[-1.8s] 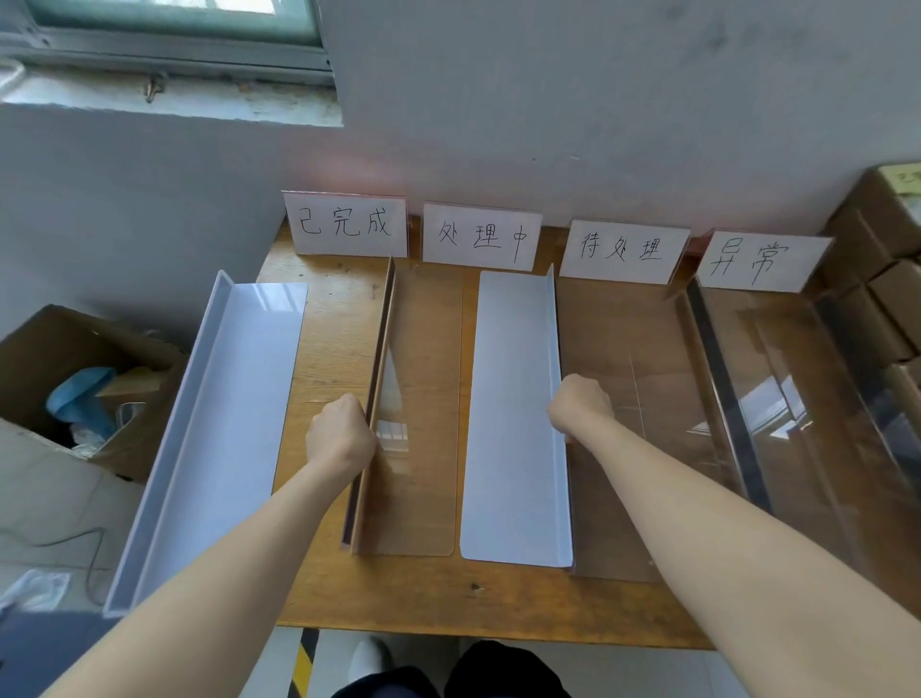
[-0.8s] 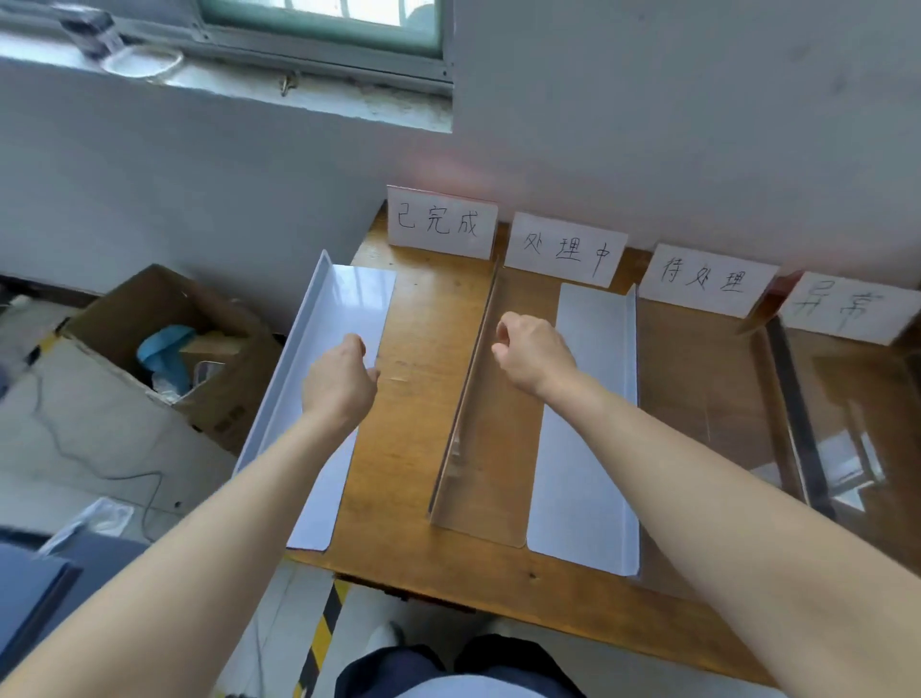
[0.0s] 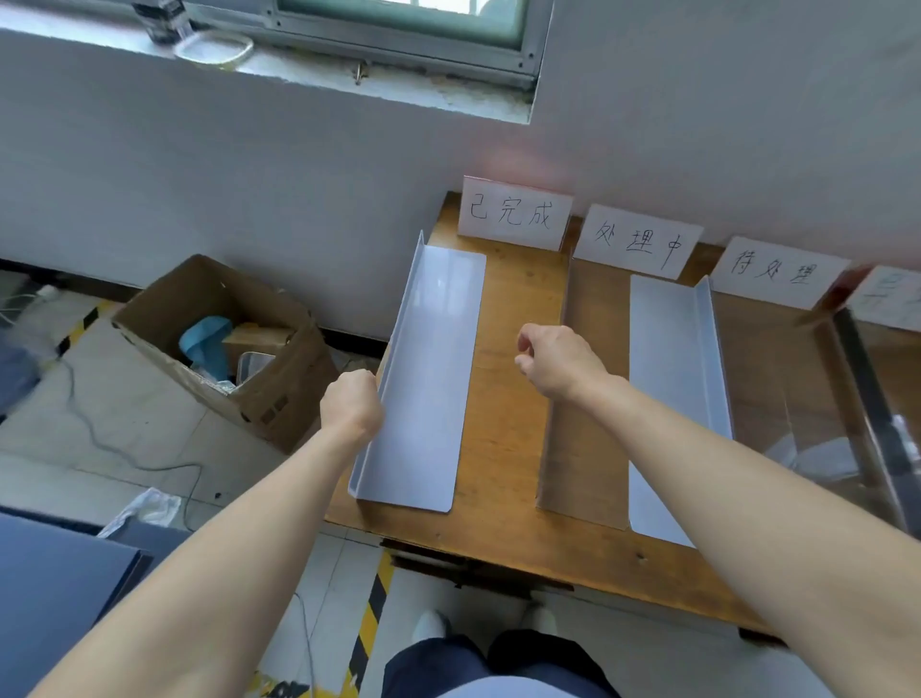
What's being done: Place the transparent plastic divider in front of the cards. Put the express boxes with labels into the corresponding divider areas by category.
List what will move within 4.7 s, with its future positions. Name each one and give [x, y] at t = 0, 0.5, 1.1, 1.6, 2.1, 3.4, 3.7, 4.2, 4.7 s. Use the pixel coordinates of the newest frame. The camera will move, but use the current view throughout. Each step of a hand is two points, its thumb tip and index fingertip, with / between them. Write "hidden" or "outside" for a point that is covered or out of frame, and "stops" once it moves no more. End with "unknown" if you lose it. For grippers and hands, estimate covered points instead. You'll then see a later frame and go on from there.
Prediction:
white plastic divider: [422, 374] [447, 363] [453, 358] [461, 373] stops
left hand: [358, 405]/[372, 407] [385, 384]/[394, 386] [404, 374]/[401, 373] [556, 234]/[556, 198] outside outside outside outside outside
right hand: [520, 350]/[521, 348] [552, 348]/[552, 345] [578, 347]/[578, 342] [689, 244]/[703, 218] outside outside outside outside outside

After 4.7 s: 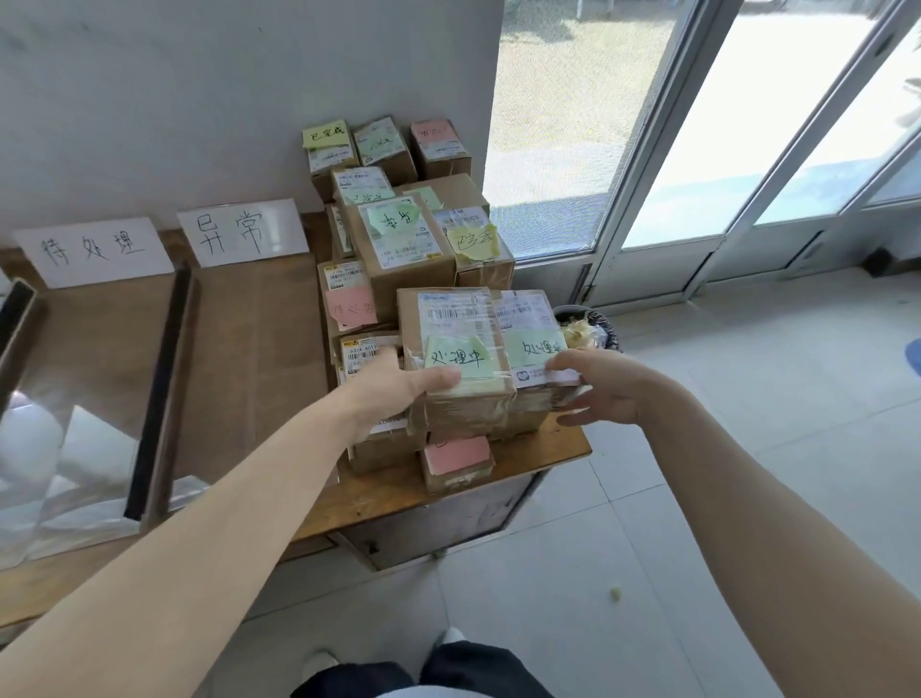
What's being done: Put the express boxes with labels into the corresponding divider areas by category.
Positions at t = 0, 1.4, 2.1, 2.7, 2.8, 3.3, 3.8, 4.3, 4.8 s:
wide cardboard box with green 处理中 note: [455, 353] outside outside outside outside outside outside stops
narrow cardboard box with green 处理中 note: [532, 348] [108, 175] outside outside outside outside outside stops
left hand: [465, 369]/[422, 354] outside outside outside outside outside outside outside outside
right hand: [540, 371]/[544, 369] [89, 218]/[130, 187] outside outside outside outside outside outside outside

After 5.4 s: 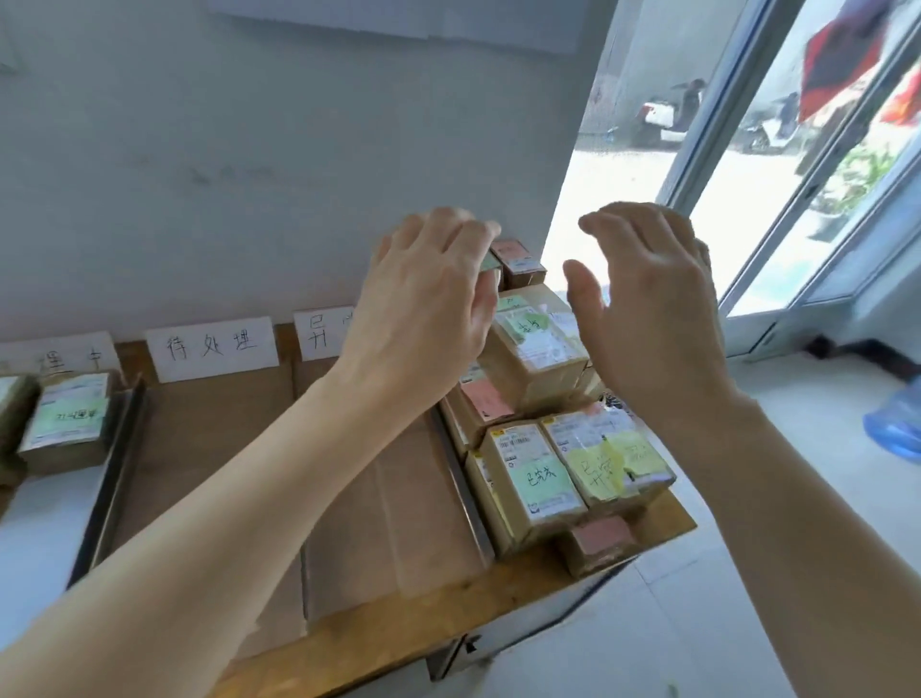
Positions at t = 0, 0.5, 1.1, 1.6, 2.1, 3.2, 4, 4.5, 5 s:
cardboard box with green 异常 note: [530, 348] [530, 348] [530, 348] [530, 349] [540, 347] [535, 296] [309, 336] [341, 349] [342, 359]
cardboard box with yellow 已完成 note: [573, 338] [573, 338] [573, 338] [581, 345] [582, 345] [580, 285] [408, 303] [422, 271] [412, 273]
left hand: [485, 270]/[484, 232] [532, 269]/[528, 241] [562, 341]/[504, 321] [553, 352]/[507, 360] [578, 347]/[512, 364] [564, 322]/[501, 311] [310, 360]/[272, 360] [340, 352]/[302, 368] [344, 359]/[311, 377]
right hand: [579, 260]/[592, 226] [623, 263]/[633, 240] [617, 297]/[610, 282] [595, 353]/[591, 358] [590, 353]/[584, 362] [593, 302]/[574, 297] [415, 320]/[425, 307] [428, 284]/[432, 279] [420, 287]/[421, 280]

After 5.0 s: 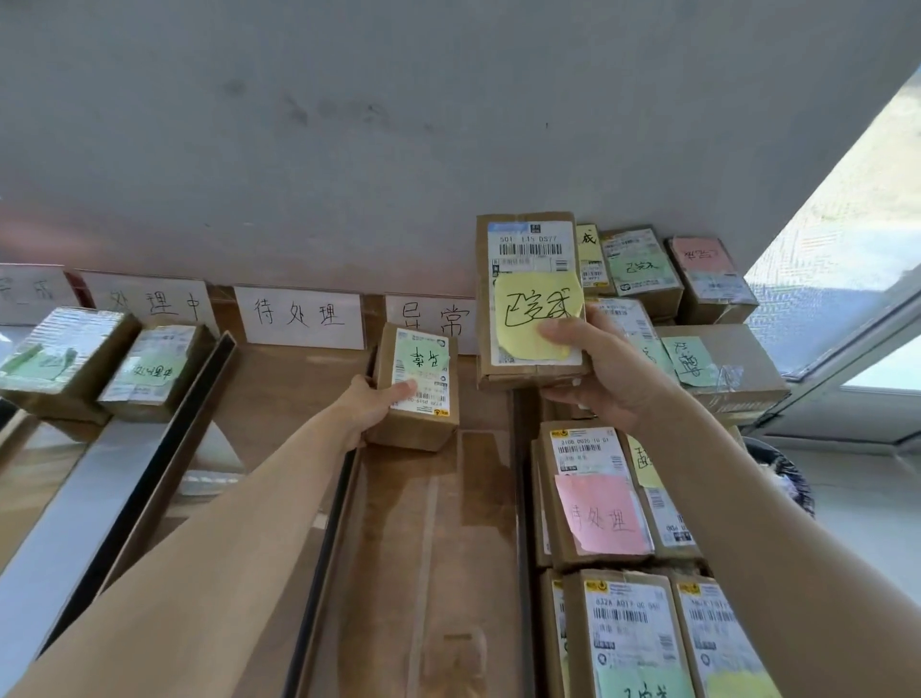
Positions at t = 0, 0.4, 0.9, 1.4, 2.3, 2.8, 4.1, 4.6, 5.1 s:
cardboard box with green 异常 note: [417, 383] [395, 391] stops
cardboard box with yellow 已完成 note: [531, 299] [470, 315] [214, 304] outside outside outside hidden hidden hidden
left hand: [418, 384]/[382, 389] [353, 369]/[348, 361] [29, 324]/[55, 285] outside outside outside [244, 596]/[301, 515] outside/[738, 651] outside/[677, 684]
right hand: [535, 331]/[545, 308] [473, 347]/[487, 321] [189, 335]/[247, 310] outside outside outside [494, 584]/[615, 467] outside outside

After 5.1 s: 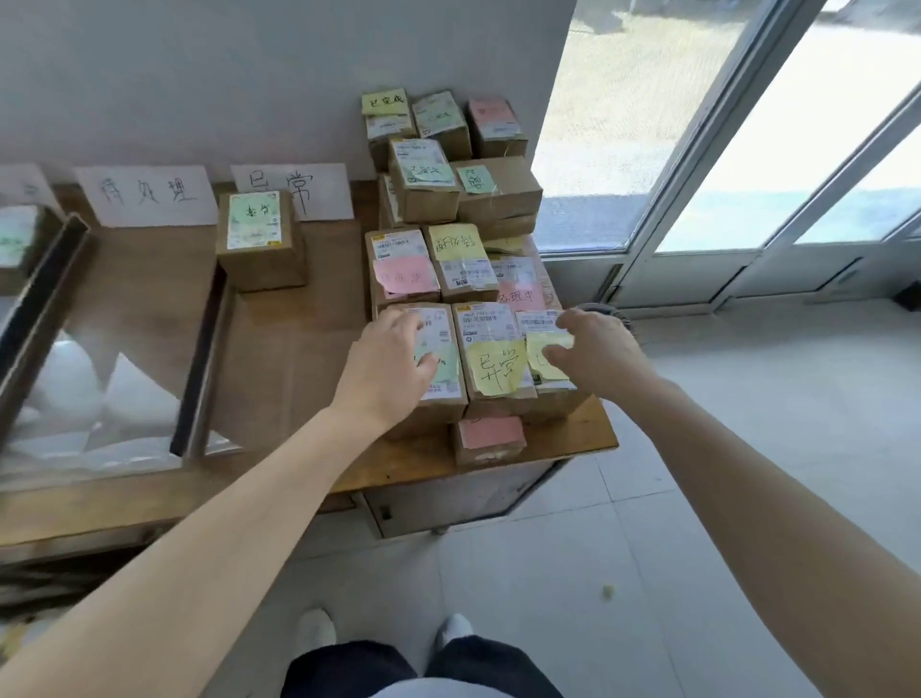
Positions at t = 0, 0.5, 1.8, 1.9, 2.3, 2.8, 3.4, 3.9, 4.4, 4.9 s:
cardboard box with green 已完成 note: [429, 360] [423, 360] [314, 285] [276, 278] [185, 252] [37, 245] [12, 238] [38, 201] outside [28, 230]
cardboard box with yellow 异常 note: [494, 355] [493, 355] [426, 269] [395, 261] [318, 233] [183, 221] [139, 216] [162, 180] [102, 189] [226, 316]
left hand: [435, 346]/[422, 314] [435, 387]/[406, 380] [337, 359]/[272, 290] [303, 358]/[235, 282] [195, 325]/[147, 253] [37, 314]/outside [20, 292]/outside [26, 249]/[9, 205] outside [15, 279]/[0, 232]
right hand: [548, 343]/[558, 317] [513, 391]/[528, 378] [425, 331]/[445, 283] [402, 328]/[419, 271] [293, 266]/[336, 235] [163, 262]/[205, 224] [135, 245]/[173, 211] [145, 206]/[194, 174] [85, 223]/[140, 191] [228, 331]/[239, 333]

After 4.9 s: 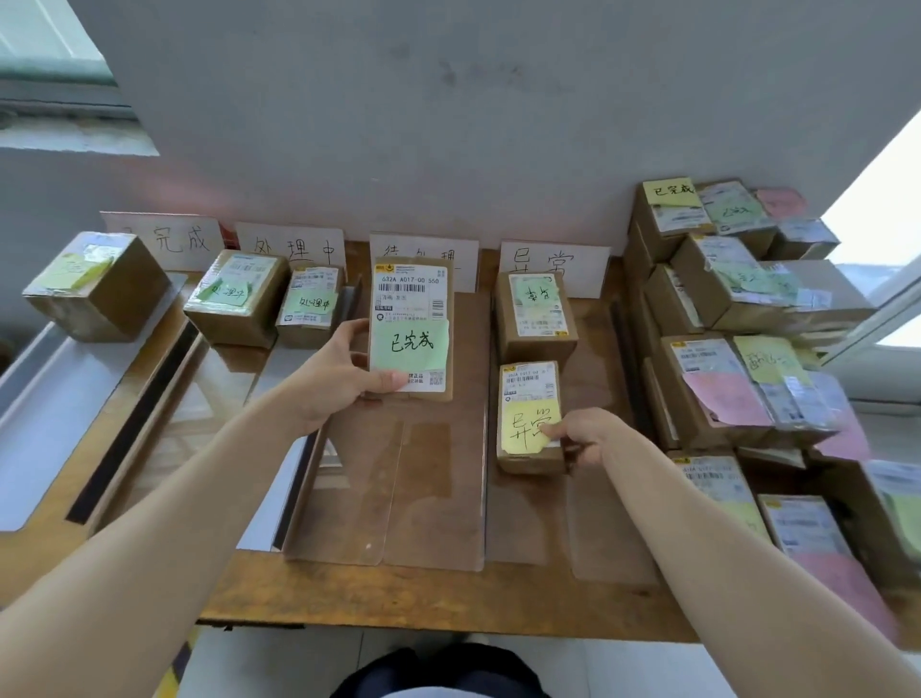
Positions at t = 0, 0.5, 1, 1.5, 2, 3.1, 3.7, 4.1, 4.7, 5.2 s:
cardboard box with green 已完成 note: [410, 328] [397, 326] [245, 301] [95, 300] [140, 289] outside hidden hidden hidden hidden
left hand: [409, 381]/[381, 325] [400, 380]/[366, 325] [239, 358]/[212, 296] [73, 328]/[74, 321] [127, 301]/[126, 312] [20, 76]/[40, 49] [803, 217]/[842, 174] [821, 313]/[825, 280] [742, 403]/[700, 368] [739, 413]/[686, 395]
right hand: [542, 437]/[539, 434] [522, 295]/[521, 281] [208, 157]/[210, 121] outside [30, 129]/[55, 107] [105, 116]/[113, 85] outside outside [826, 405]/[841, 384] [794, 409]/[797, 411]

